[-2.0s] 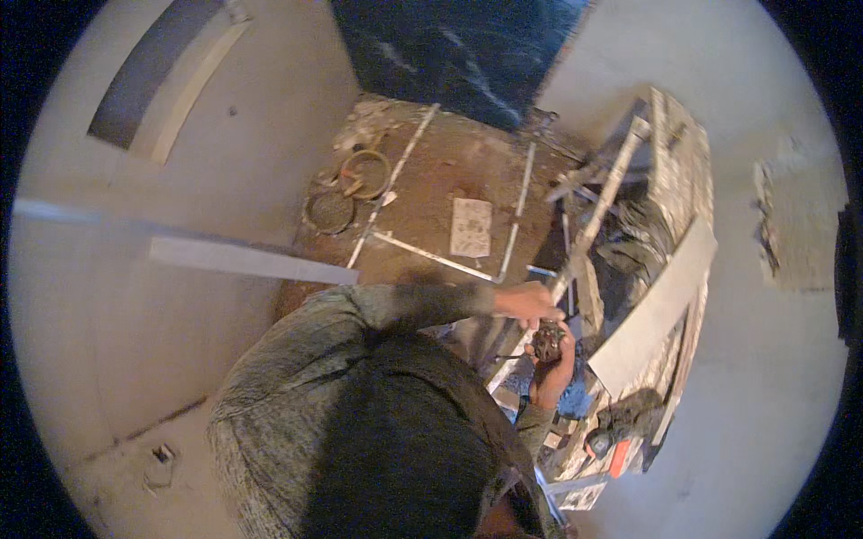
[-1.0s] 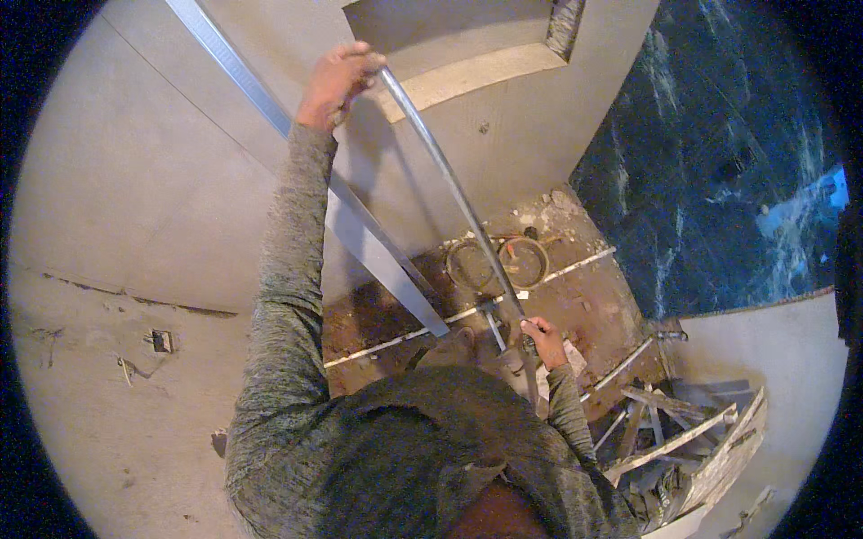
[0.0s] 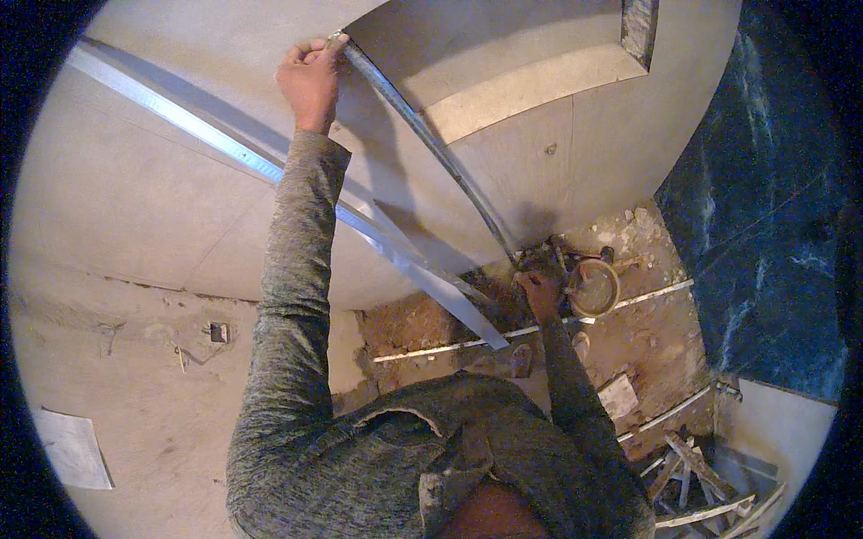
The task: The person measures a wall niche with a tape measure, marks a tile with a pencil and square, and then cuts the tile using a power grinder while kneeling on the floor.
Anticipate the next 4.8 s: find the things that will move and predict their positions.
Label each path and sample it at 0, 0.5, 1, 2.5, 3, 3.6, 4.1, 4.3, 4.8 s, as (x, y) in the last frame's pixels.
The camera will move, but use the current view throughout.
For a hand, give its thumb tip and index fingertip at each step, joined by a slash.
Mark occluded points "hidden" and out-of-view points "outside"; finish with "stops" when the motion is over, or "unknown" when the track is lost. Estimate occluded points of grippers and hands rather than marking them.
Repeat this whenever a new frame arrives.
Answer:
metal tape measure: (525, 284) (512, 275) (501, 274) (499, 278) (496, 280) (498, 282) (498, 284) (496, 285) (496, 292)
left hand: (345, 38)/(330, 47) (337, 34)/(329, 41) (343, 36)/(324, 42) (349, 27)/(336, 34) (348, 28)/(333, 35) (358, 25)/(340, 32) (356, 26)/(341, 35) (354, 27)/(339, 35) (364, 39)/(349, 46)
right hand: (520, 276)/(522, 281) (498, 262)/(500, 270) (484, 260)/(490, 270) (484, 260)/(487, 271) (482, 262)/(484, 270) (481, 265)/(484, 275) (480, 265)/(483, 275) (479, 269)/(481, 273) (489, 269)/(489, 274)

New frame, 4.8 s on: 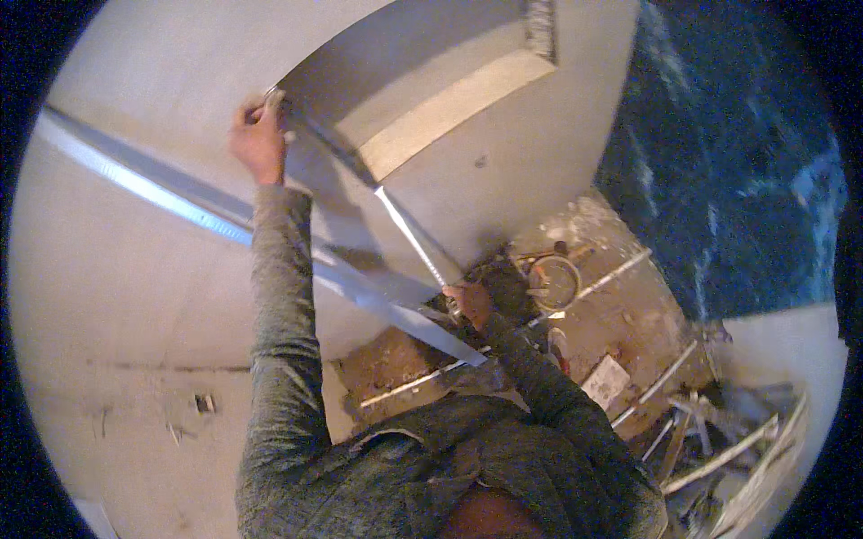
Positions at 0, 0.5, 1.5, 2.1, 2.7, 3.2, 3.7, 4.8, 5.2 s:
metal tape measure: (454, 309) (550, 393) (565, 521) (575, 470) (564, 310) (560, 290) (558, 277) stops
left hand: (283, 95)/(271, 104) (395, 62)/(388, 66) (655, 283)/(654, 287) (569, 29)/(572, 37) outside outside stops
right hand: (444, 290)/(446, 295) (545, 362)/(546, 367) (575, 489)/(569, 494) (576, 437)/(570, 450) (557, 308)/(551, 313) (553, 289)/(547, 292) (554, 273)/(547, 279) stops

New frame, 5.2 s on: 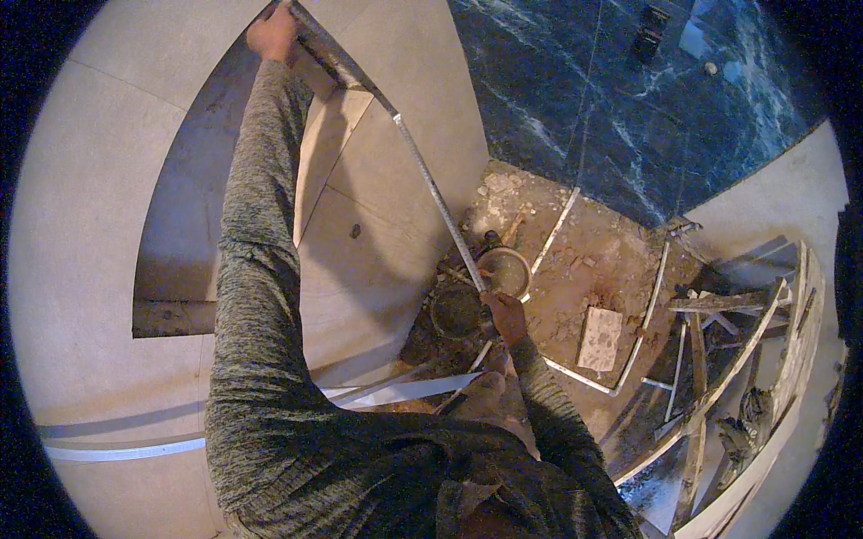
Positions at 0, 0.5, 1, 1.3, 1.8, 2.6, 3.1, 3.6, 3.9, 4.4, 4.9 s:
metal tape measure: (487, 309) (512, 318) (581, 441) (596, 505) outside outside outside (656, 538) outside outside outside
long beige tile: (771, 461) (771, 461) (771, 461) (771, 461) (771, 461) (746, 489) (730, 482) (733, 478) (734, 472) (732, 480) (734, 499)
left hand: (293, 3)/(279, 13) (302, 14)/(291, 18) (525, 34)/(525, 35) (739, 173)/(735, 163) (784, 437)/(779, 437) (784, 410)/(784, 403) (787, 405)/(790, 393) (784, 400)/(790, 381) (788, 381)/(790, 364) (781, 386)/(785, 365) (778, 372)/(772, 366)
right hand: (485, 295)/(482, 304) (499, 311)/(500, 312) (577, 414)/(572, 415) (601, 477)/(593, 476) (614, 536)/(605, 532) outside outside (668, 537)/(660, 534) outside/(664, 537) outside outside

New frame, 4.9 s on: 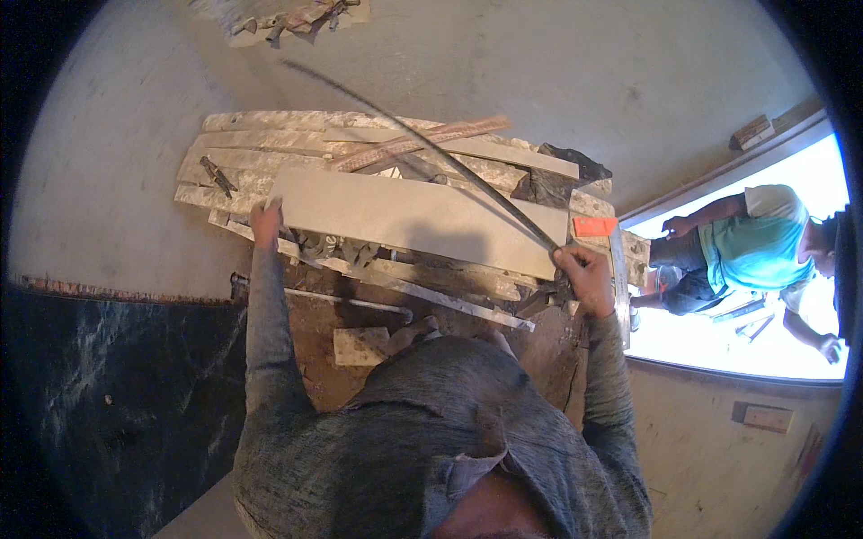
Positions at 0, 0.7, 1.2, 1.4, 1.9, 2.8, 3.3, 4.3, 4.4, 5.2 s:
metal tape measure: (565, 279) (524, 161) (500, 161) (499, 163) (504, 171) (574, 210) (573, 202) (562, 214) (561, 214) (554, 217)
long beige tile: (421, 218) (398, 247) (400, 264) (398, 263) (397, 264) (405, 198) (415, 192) (409, 204) (408, 203) (417, 209)
left hand: (279, 200)/(281, 207) (311, 346)/(312, 344) (347, 377)/(346, 379) (346, 376)/(346, 378) (334, 373)/(334, 372) (292, 234)/(292, 233) (300, 218)/(294, 222) (330, 231)/(328, 230) (331, 230)/(328, 230) (399, 253)/(394, 178)
right hand: (559, 254)/(559, 259) (504, 154)/(510, 156) (479, 155)/(486, 155) (478, 155)/(483, 154) (486, 157)/(492, 158) (558, 188)/(562, 195) (564, 175)/(561, 168) (549, 192)/(554, 200) stops

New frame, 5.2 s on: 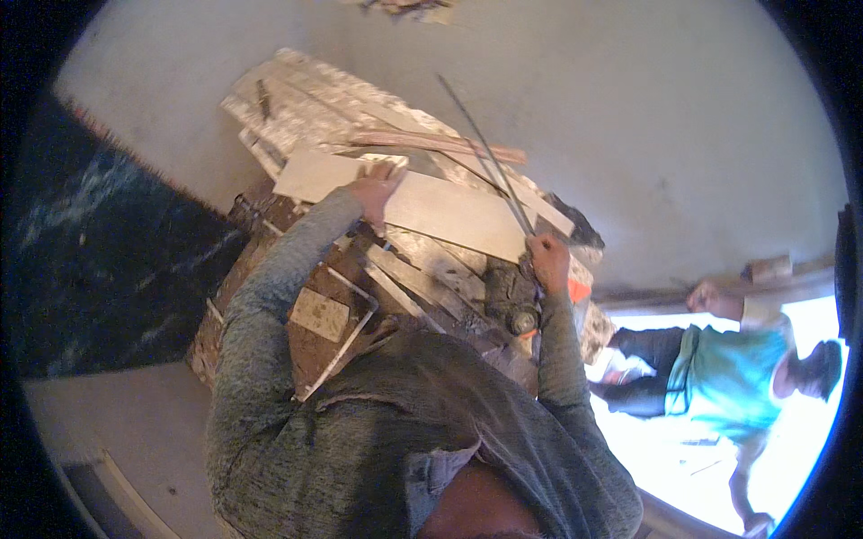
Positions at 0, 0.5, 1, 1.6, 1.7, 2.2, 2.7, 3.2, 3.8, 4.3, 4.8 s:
metal tape measure: (531, 263) (539, 261) (558, 250) (550, 286) (550, 298) (509, 298) (456, 311) (381, 343) (361, 340) (359, 337) (347, 343)
long beige tile: (411, 202) (413, 210) (395, 178) (421, 175) (424, 177) (424, 188) (416, 198) stops
dark pencil with a white end: hidden (669, 281) (669, 281) (669, 281) (669, 281) (669, 281) (669, 281) (656, 298) (602, 232) (463, 213) (464, 192)
left hand: (376, 232)/(404, 166) (384, 239)/(402, 171) (396, 222)/(371, 158) (451, 206)/(401, 163) (453, 206)/(404, 165) (470, 224)/(444, 191) (454, 273)/(464, 284) (388, 317)/(388, 333) (356, 318)/(356, 327) (358, 314)/(357, 321) (361, 314)/(359, 319)
right hand: (532, 238)/(535, 245) (545, 233)/(545, 241) (563, 221)/(559, 229) (551, 266)/(553, 279) (551, 271)/(551, 284) (514, 271)/(509, 281) (501, 287)/(499, 286) (668, 284)/(660, 289) (593, 235)/(587, 234) (455, 221)/(455, 222) (453, 200)/(448, 206)

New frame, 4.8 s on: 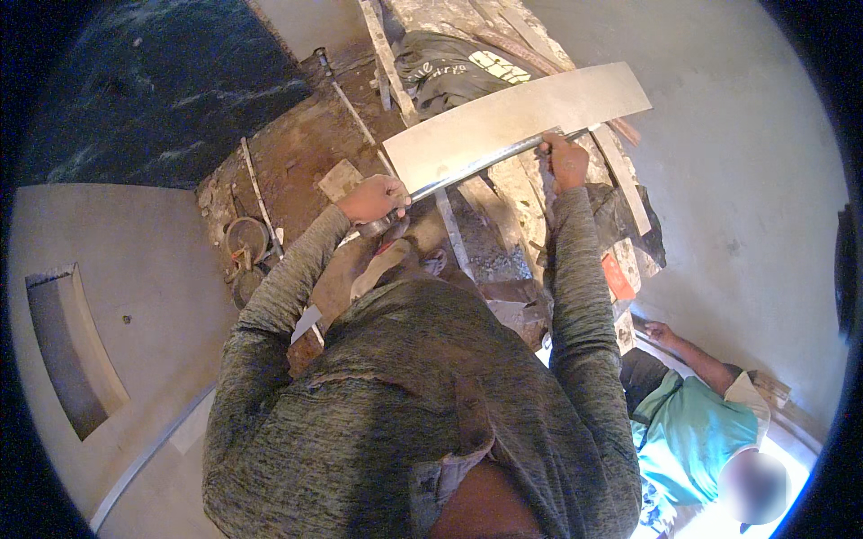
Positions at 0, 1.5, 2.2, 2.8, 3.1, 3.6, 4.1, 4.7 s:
dark pencil with a white end: (576, 133) (575, 134) (585, 135) (610, 144) (609, 146) (598, 139) stops
right hand: (550, 138)/(543, 142) (553, 137)/(549, 151) (562, 135)/(559, 154) (590, 141)/(582, 144) (588, 136)/(585, 133) (574, 135)/(575, 130) stops

